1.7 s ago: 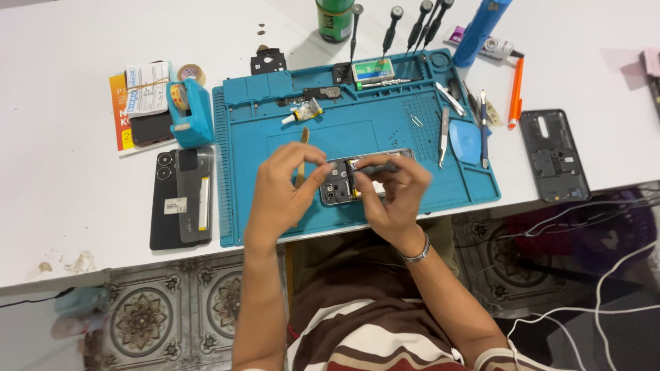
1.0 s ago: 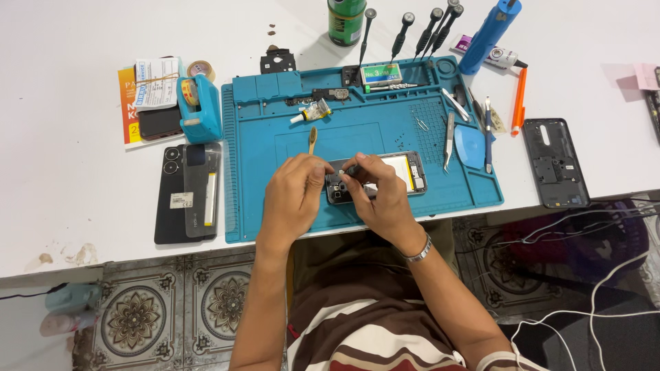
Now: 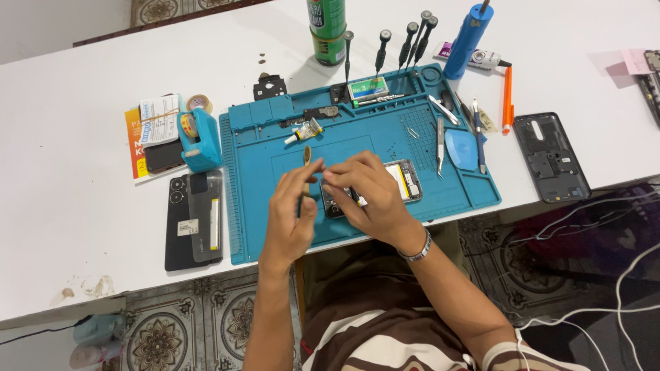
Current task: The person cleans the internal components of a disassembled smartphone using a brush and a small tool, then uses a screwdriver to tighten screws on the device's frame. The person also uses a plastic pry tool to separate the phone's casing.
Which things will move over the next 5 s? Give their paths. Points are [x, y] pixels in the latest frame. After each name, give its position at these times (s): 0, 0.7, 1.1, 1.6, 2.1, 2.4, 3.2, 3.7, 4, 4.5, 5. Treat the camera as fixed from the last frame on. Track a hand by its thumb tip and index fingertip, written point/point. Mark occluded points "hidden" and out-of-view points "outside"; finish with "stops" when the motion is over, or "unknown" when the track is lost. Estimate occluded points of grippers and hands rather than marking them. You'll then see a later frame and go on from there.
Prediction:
black precision screwdriver: [336, 183] [334, 184] [339, 184] [343, 182] [361, 160] [370, 162] [460, 135] [348, 173] [340, 178] [337, 180] [331, 184]
left hand: [314, 193]/[317, 189] [313, 205]/[302, 151] [315, 198]/[318, 186] [292, 185]/[300, 211] [309, 182]/[311, 191] [346, 198]/[341, 190] [385, 142]/[386, 137] [281, 181]/[293, 182] [287, 188]/[300, 193] stops
right hand: [328, 188]/[333, 177] [323, 188]/[331, 170] [320, 193]/[338, 176] [322, 187]/[341, 170] [348, 171]/[363, 139] [366, 164]/[387, 135] [455, 129]/[491, 112] [338, 186]/[353, 153] [333, 189]/[341, 160] [328, 191]/[335, 162] [316, 189]/[325, 161]

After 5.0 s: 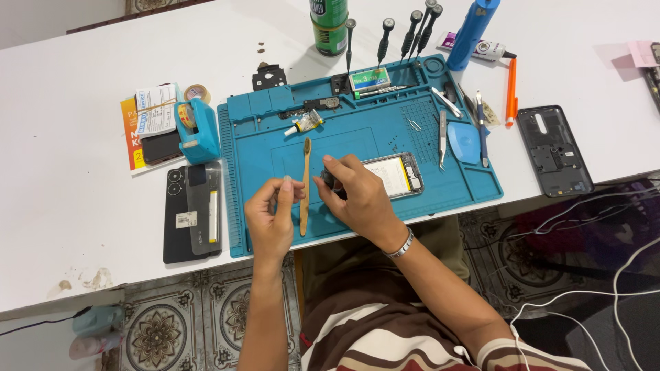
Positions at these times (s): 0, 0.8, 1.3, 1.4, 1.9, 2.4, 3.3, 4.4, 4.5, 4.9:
black precision screwdriver: [331, 177] [332, 178] [330, 179] [330, 182] [332, 178] [331, 188] [336, 190] [323, 194] [320, 195] [339, 181]
left hand: [290, 181]/[302, 187] [293, 181]/[305, 185] [296, 181]/[307, 184] [297, 181]/[308, 184] [302, 180]/[311, 182] [316, 188]/[325, 178] [307, 190]/[315, 188] [265, 194]/[275, 209] [275, 199]/[278, 218] [262, 198]/[272, 222]
right hand: [316, 182]/[325, 153] [322, 186]/[326, 155] [319, 185]/[323, 158] [320, 189]/[323, 162] [323, 184]/[331, 159] [321, 194]/[323, 170] [319, 194]/[324, 171] [305, 209]/[315, 184] [304, 208]/[315, 184] [324, 184]/[337, 168]

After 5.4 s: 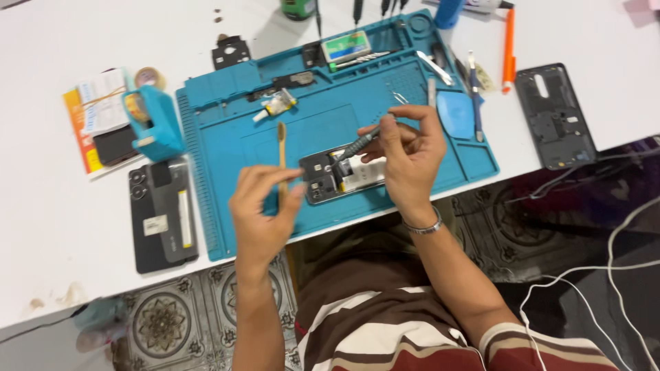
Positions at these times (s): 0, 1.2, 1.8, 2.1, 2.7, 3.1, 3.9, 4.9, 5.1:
opened smartphone with exposed battery: [356, 171] [356, 171] [356, 171] [355, 163] [354, 163] [337, 138] [329, 92] [314, 144] [313, 145]
black precision screwdriver: [363, 141] [431, 107] [467, 115] [465, 119] [459, 127] [456, 132] [421, 98] [392, 117] [385, 127]
left hand: [301, 185]/[296, 174] [376, 123]/[378, 111] [353, 180]/[321, 139] [354, 203]/[325, 145] [374, 154]/[345, 151] [346, 121]/[337, 126] [320, 69]/[345, 60] [320, 65]/[340, 100] [322, 67]/[343, 105]
right hand: [387, 119]/[391, 112] [470, 79]/[473, 81] [502, 85]/[495, 87] [492, 87]/[485, 89] [480, 98]/[457, 135] [512, 114]/[468, 122] [431, 89]/[417, 86] [382, 121]/[383, 100] [376, 128]/[376, 109]

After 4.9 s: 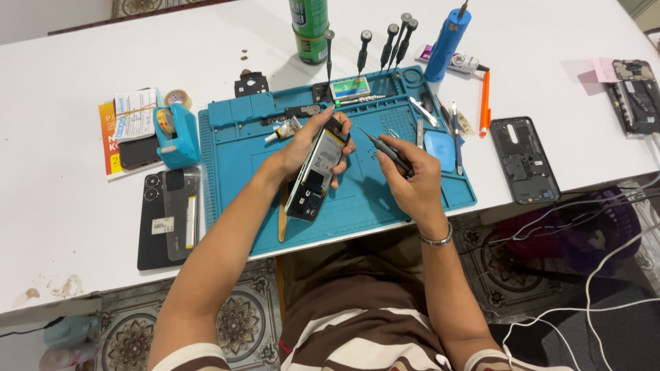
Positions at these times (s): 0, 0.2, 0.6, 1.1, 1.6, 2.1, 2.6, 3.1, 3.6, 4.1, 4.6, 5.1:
left hand: [329, 105]/[344, 135] [331, 106]/[346, 139] [333, 107]/[353, 146] [341, 117]/[355, 153] [348, 124]/[354, 153] [350, 123]/[349, 153] [348, 120]/[350, 152] [346, 118]/[350, 149] [346, 117]/[351, 148] stops
right hand: [379, 156]/[381, 138] [373, 161]/[374, 145] [368, 161]/[370, 145] [377, 155]/[375, 153] [371, 162]/[379, 156] [375, 162]/[381, 155] [372, 160]/[380, 154] [374, 160]/[387, 136] [374, 157]/[390, 134] [368, 165]/[388, 135] [373, 160]/[378, 148] [371, 160]/[375, 150]

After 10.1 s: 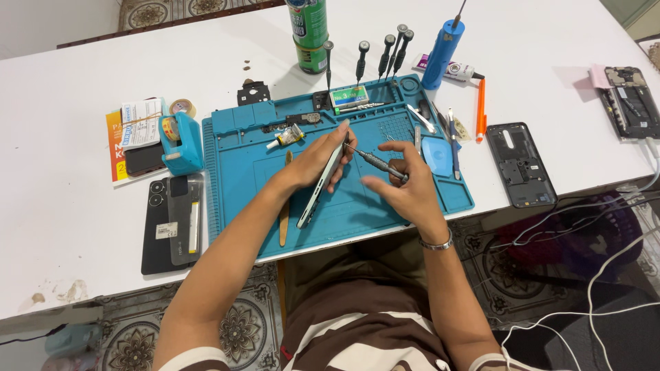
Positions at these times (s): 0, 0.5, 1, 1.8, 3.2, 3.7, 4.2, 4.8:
opened smartphone with exposed battery: [323, 182] [324, 182] [324, 182] [323, 182] [301, 136] [311, 134] [329, 131] [333, 137]
black precision screwdriver: [379, 164] [379, 164] [379, 163] [378, 163] [401, 155] [429, 152] [428, 149] [439, 133]
light blue plastic pry tool: [437, 156] [437, 156] [437, 156] [437, 156] [437, 156] [437, 156] [440, 152] [456, 130]
left hand: [343, 123]/[349, 154] [343, 123]/[350, 154] [343, 124]/[351, 153] [343, 123]/[351, 154] [257, 85]/[281, 104] [297, 92]/[299, 99] [331, 105]/[348, 104] [289, 95]/[329, 101]
right hand: [369, 175]/[381, 151] [371, 176]/[379, 154] [370, 176]/[382, 152] [371, 177]/[385, 150] [392, 159]/[397, 144] [425, 165]/[442, 137] [430, 167]/[447, 133] [459, 140]/[470, 105]

